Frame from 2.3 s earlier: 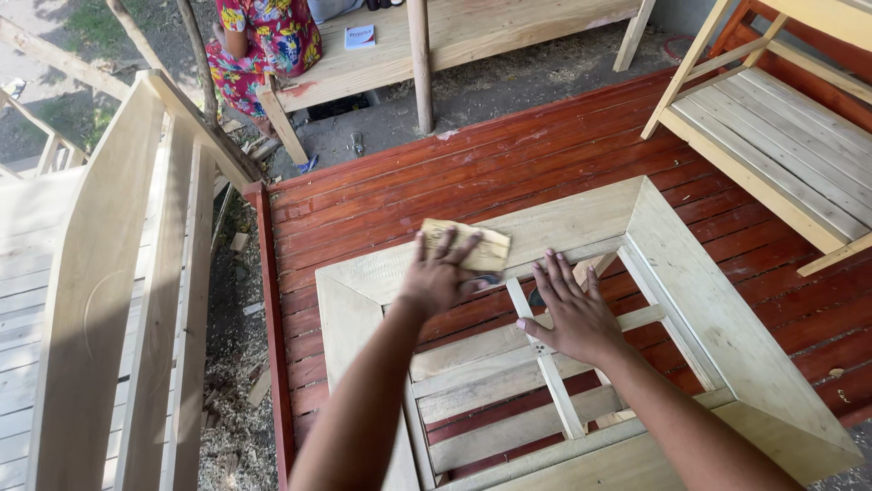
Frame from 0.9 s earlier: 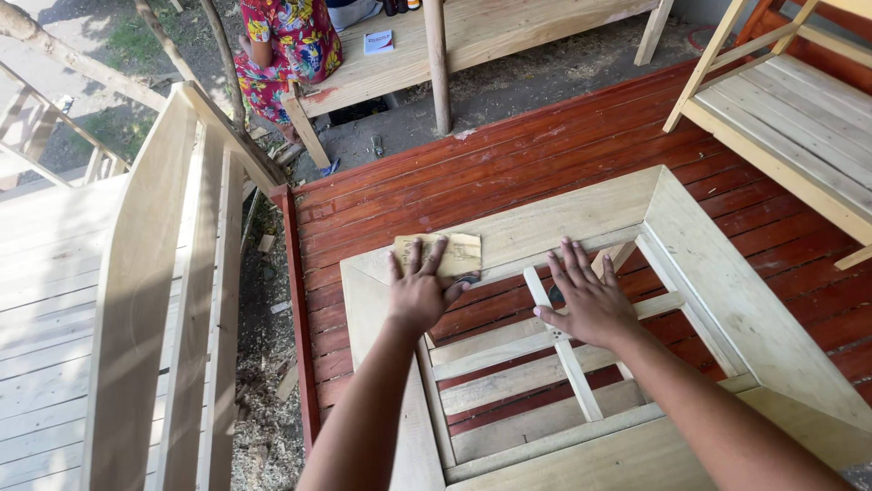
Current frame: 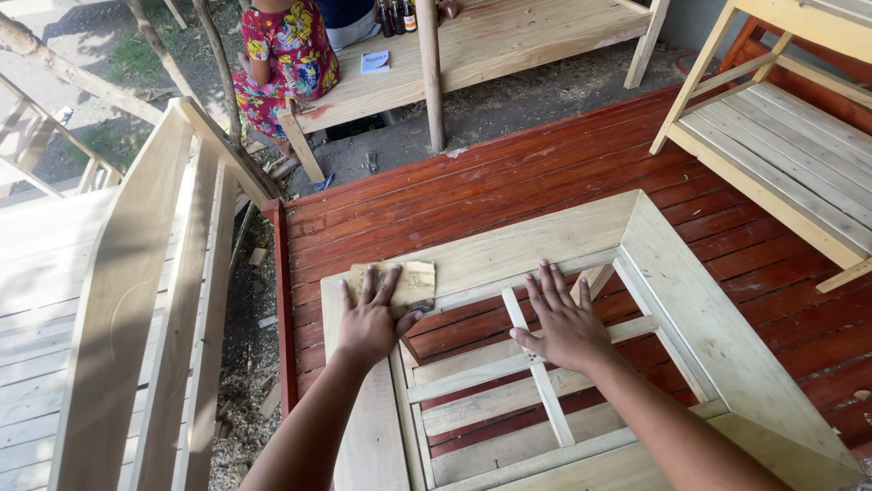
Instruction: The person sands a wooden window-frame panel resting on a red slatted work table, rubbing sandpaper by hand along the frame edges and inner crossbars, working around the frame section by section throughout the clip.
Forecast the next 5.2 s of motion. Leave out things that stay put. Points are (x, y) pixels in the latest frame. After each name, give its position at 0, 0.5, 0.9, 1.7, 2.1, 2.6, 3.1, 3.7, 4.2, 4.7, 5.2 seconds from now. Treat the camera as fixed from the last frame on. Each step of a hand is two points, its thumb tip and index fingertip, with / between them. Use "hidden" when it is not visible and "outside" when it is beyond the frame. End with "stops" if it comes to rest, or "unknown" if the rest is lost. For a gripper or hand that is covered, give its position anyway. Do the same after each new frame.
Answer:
folded tan sandpaper sheet: (394, 284) (387, 290) (404, 283) (474, 259) (418, 274) (425, 275) (423, 280) (419, 279) (523, 248) (500, 254) (512, 251)
left hand: (425, 316)/(423, 303) (419, 321)/(413, 313) (430, 318)/(419, 314) (497, 292)/(481, 292) (447, 305)/(431, 304) (455, 306)/(440, 304) (453, 309)/(444, 304) (443, 313)/(431, 312) (549, 281)/(542, 278) (534, 282)/(526, 269) (544, 281)/(529, 273)
right hand: (512, 328)/(532, 272) (504, 337)/(524, 279) (506, 337)/(526, 278) (505, 334)/(527, 272) (500, 337)/(525, 272) (585, 304)/(601, 252) (609, 305)/(615, 245) (598, 306)/(620, 247) (608, 310)/(631, 253) (609, 313)/(624, 255) (609, 313)/(622, 253)

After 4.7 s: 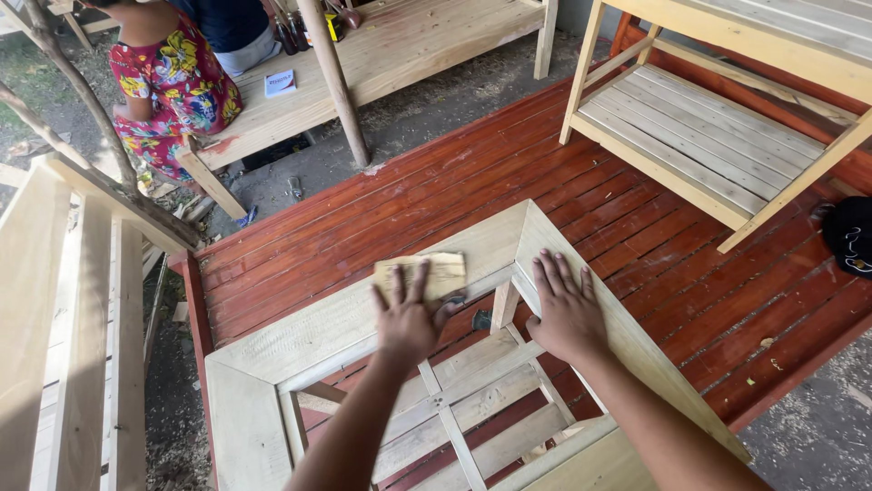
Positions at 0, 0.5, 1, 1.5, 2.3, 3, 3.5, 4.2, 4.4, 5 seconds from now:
folded tan sandpaper sheet: (420, 277) (433, 271) (441, 269) (457, 263) (439, 272) (395, 293) (432, 274) (468, 264) (417, 286) (468, 261)
left hand: (457, 301)/(450, 286) (468, 297)/(455, 289) (476, 293)/(469, 278) (490, 288)/(501, 267) (479, 293)/(486, 275) (432, 320)/(438, 301) (477, 294)/(478, 278) (507, 280)/(503, 274) (449, 309)/(452, 297) (504, 278)/(496, 277)
right hand: (536, 317)/(541, 257) (535, 317)/(538, 256) (532, 320)/(536, 255) (534, 326)/(534, 261) (534, 323)/(519, 264) stops

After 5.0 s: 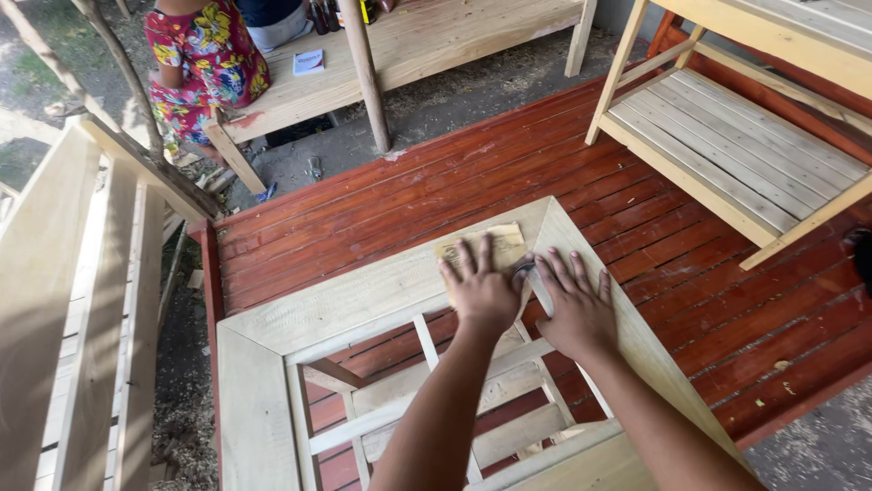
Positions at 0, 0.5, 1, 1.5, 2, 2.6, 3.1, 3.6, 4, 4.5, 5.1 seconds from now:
folded tan sandpaper sheet: (482, 254) (421, 278) (475, 260) (329, 309) (287, 436) (298, 405) (306, 413) (297, 438) (292, 465) outside outside
left hand: (517, 273)/(509, 272) (457, 302)/(459, 292) (499, 297)/(497, 287) (342, 340)/(330, 337) (332, 444)/(327, 390) (342, 391)/(328, 361) (357, 398)/(327, 370) (344, 430)/(326, 399) (335, 416)/(306, 399) (330, 487)/(317, 465) outside
right hand: (545, 323)/(539, 258) (546, 319)/(541, 254) (543, 322)/(547, 256) (551, 310)/(557, 246) (395, 390)/(390, 338) (386, 402)/(399, 354) (391, 410)/(404, 369) (386, 403)/(402, 369) (382, 397)/(372, 360) stops

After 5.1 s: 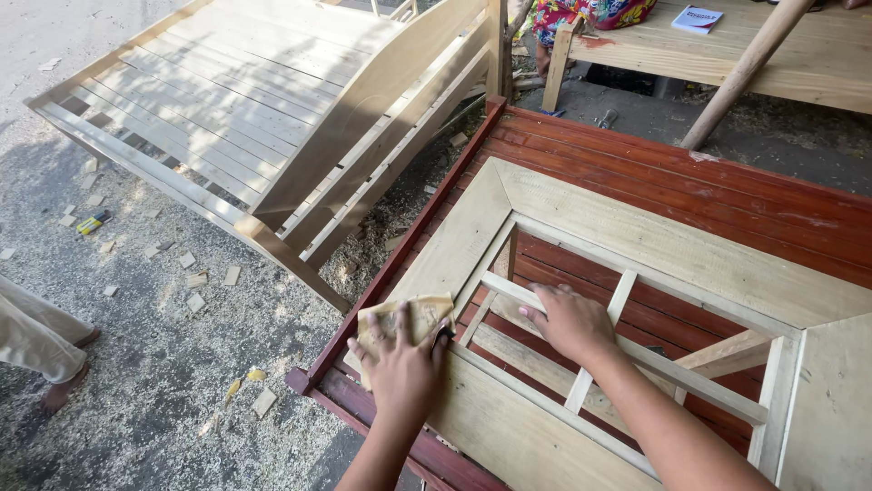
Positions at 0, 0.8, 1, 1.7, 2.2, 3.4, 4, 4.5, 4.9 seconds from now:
folded tan sandpaper sheet: (403, 330) (428, 300) (475, 232) (384, 351) (430, 271) (478, 300) (486, 289) (476, 285) (483, 288)
left hand: (444, 335)/(444, 327) (469, 312)/(467, 295) (513, 238)/(511, 231) (419, 350)/(419, 318) (467, 290)/(477, 260) (503, 344)/(516, 329) (483, 335)/(479, 323) (477, 336)/(491, 324) (477, 338)/(490, 327)
right hand: (524, 308)/(538, 287) (522, 313)/(535, 285) (526, 317)/(539, 294) (532, 314)/(546, 287) (483, 393)/(513, 350) (592, 405)/(633, 380) (594, 402)/(634, 375) (597, 403)/(638, 378) (594, 402)/(641, 379)

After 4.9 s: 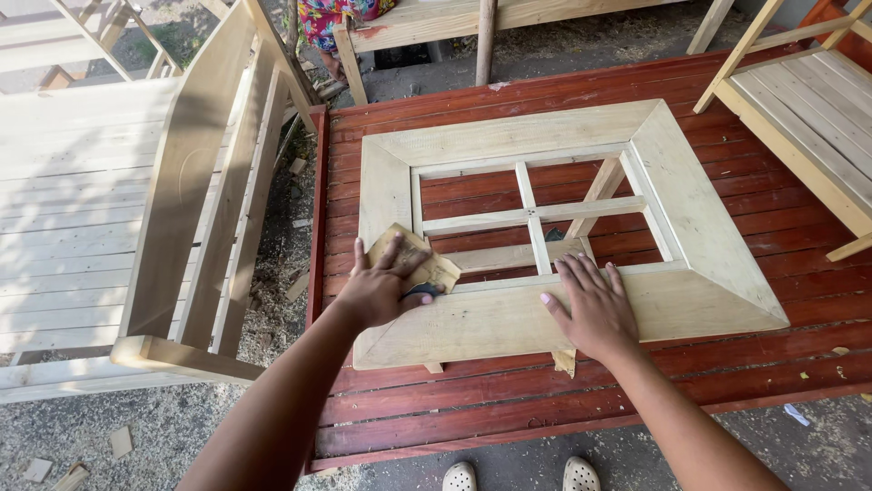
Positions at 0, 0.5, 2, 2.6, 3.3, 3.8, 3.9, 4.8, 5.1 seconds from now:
folded tan sandpaper sheet: (411, 263) (526, 256) (494, 313) (405, 312) (482, 301) (490, 305) (500, 304) (468, 304) (372, 324)
left hand: (434, 303)/(435, 294) (556, 294)/(556, 276) (520, 337)/(542, 309) (449, 305)/(449, 287) (527, 300)/(525, 275) (530, 301)/(524, 271) (527, 308)/(529, 283) (502, 301)/(500, 277) (420, 304)/(415, 284)
right hand: (543, 293)/(561, 257) (569, 287)/(588, 256) (587, 285)/(575, 255) (588, 283)/(576, 251) (585, 283)/(571, 253) (584, 281)/(572, 252) (589, 281)/(576, 251) (569, 292)/(557, 262) (569, 287)/(556, 258)

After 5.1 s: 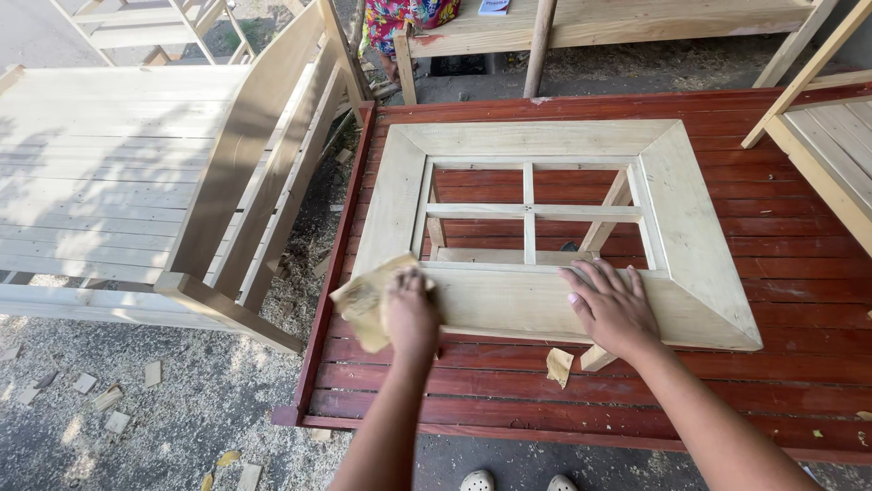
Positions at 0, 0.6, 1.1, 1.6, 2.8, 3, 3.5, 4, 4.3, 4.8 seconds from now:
folded tan sandpaper sheet: (379, 299) (456, 296) (461, 296) (492, 303) (358, 309) (493, 312) (484, 319) (448, 325) (330, 336) (358, 342)
left hand: (426, 289)/(424, 269) (494, 303)/(489, 278) (497, 297)/(491, 282) (517, 302)/(513, 287) (419, 310)/(408, 280) (506, 316)/(511, 288) (506, 324)/(504, 295) (468, 326)/(468, 298) (384, 321)/(379, 298) (421, 331)/(404, 307)

